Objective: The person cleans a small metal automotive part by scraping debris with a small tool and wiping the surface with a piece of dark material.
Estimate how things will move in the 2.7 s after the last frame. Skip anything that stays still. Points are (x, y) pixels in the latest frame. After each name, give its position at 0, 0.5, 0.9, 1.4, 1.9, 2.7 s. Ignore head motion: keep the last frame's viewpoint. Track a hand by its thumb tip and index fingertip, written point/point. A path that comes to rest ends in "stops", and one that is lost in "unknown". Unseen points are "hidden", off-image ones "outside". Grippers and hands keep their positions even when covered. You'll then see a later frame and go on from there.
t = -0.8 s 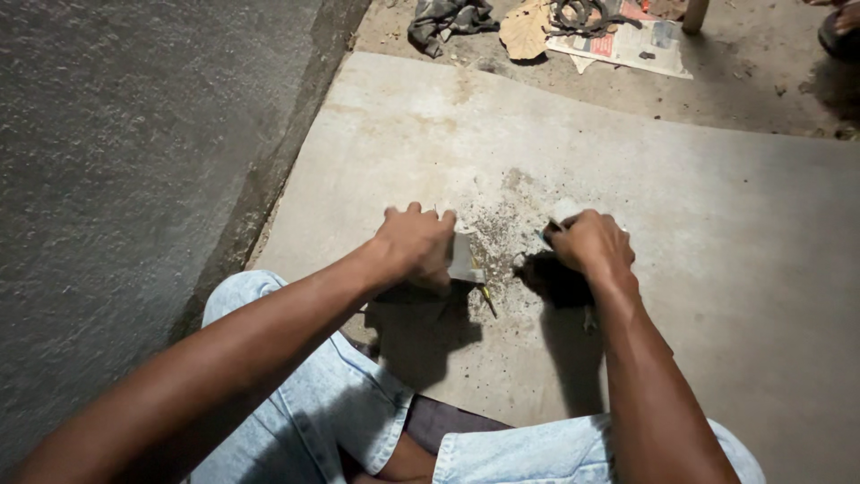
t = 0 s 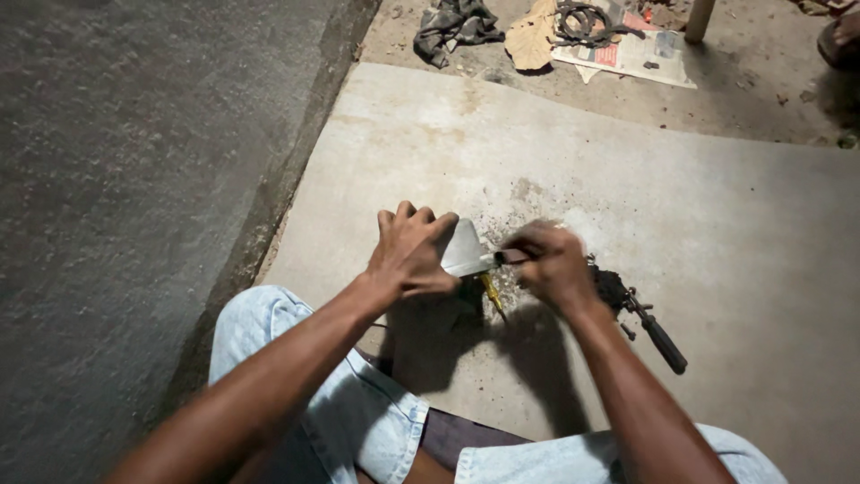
silver metal engine cover: (457, 251) (449, 233) (454, 251) (449, 237) stops
dark folded sandpaper piece: (512, 255) (548, 227) (508, 233) (470, 254) stops
left hand: (446, 280)/(455, 216) (427, 281)/(429, 204) (439, 298)/(441, 212) (430, 284)/(441, 209) (433, 284)/(439, 212) (424, 282)/(441, 216)
right hand: (500, 242)/(494, 248) (557, 231)/(549, 218) (518, 235)/(503, 223) (473, 265)/(469, 238) (476, 247)/(451, 242) (468, 248)/(454, 250)

